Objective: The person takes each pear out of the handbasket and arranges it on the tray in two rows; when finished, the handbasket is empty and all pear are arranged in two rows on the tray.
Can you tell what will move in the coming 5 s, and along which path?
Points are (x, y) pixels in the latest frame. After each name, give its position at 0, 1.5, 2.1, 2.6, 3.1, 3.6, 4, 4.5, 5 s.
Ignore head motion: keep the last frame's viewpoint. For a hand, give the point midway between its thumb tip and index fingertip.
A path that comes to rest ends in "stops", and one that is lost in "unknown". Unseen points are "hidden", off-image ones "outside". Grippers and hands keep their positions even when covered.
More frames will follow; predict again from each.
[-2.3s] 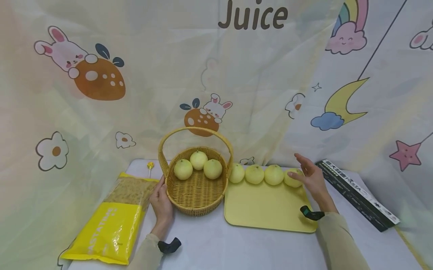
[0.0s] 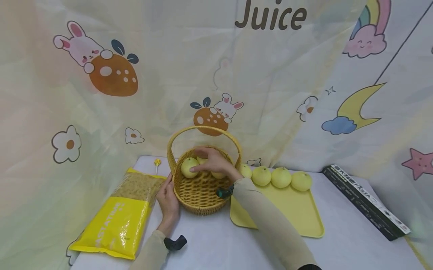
pale yellow pear: (190, 167) (191, 169) (197, 168) (203, 172) (221, 177) (242, 178) (252, 182) (252, 187) (249, 191)
right hand: (193, 160) (188, 168) (195, 167) (203, 170) (220, 176) (243, 176) (253, 179) (252, 186) (248, 191)

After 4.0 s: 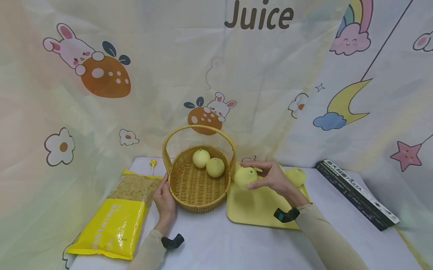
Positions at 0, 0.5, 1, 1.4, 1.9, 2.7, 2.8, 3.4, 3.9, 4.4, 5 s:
pale yellow pear: (246, 178) (246, 184) (243, 188) (241, 189) stops
right hand: (247, 176) (247, 183) (243, 188) (241, 189) (242, 186) (242, 184) (243, 182) (229, 174) (203, 168) (196, 159) (204, 161)

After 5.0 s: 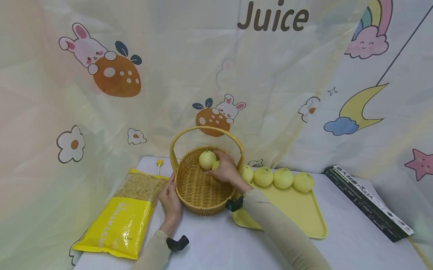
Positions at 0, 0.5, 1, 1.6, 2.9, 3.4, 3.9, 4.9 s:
pale yellow pear: (220, 170) (218, 172) (215, 174) (208, 176) (251, 177) (266, 182) (268, 190) (270, 194)
right hand: (211, 162) (213, 166) (211, 173) (203, 174) (249, 174) (266, 178) (268, 186) (272, 188)

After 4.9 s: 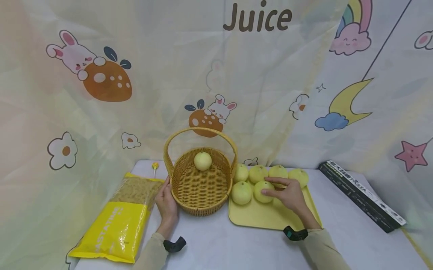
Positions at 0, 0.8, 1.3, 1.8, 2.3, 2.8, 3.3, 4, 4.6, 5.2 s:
pale yellow pear: (203, 160) (203, 160) (203, 160) (203, 160) (203, 160) (202, 161) (202, 162) (201, 165) (201, 168) (207, 177)
right hand: (266, 186) (266, 181) (243, 171) (210, 169) (208, 153) (206, 155) (202, 158) (198, 162) (200, 163) (206, 172)

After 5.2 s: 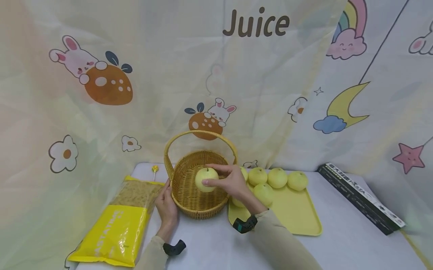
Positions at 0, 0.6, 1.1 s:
pale yellow pear: (207, 179) (259, 183) (287, 187)
right hand: (206, 174) (260, 177) (289, 180)

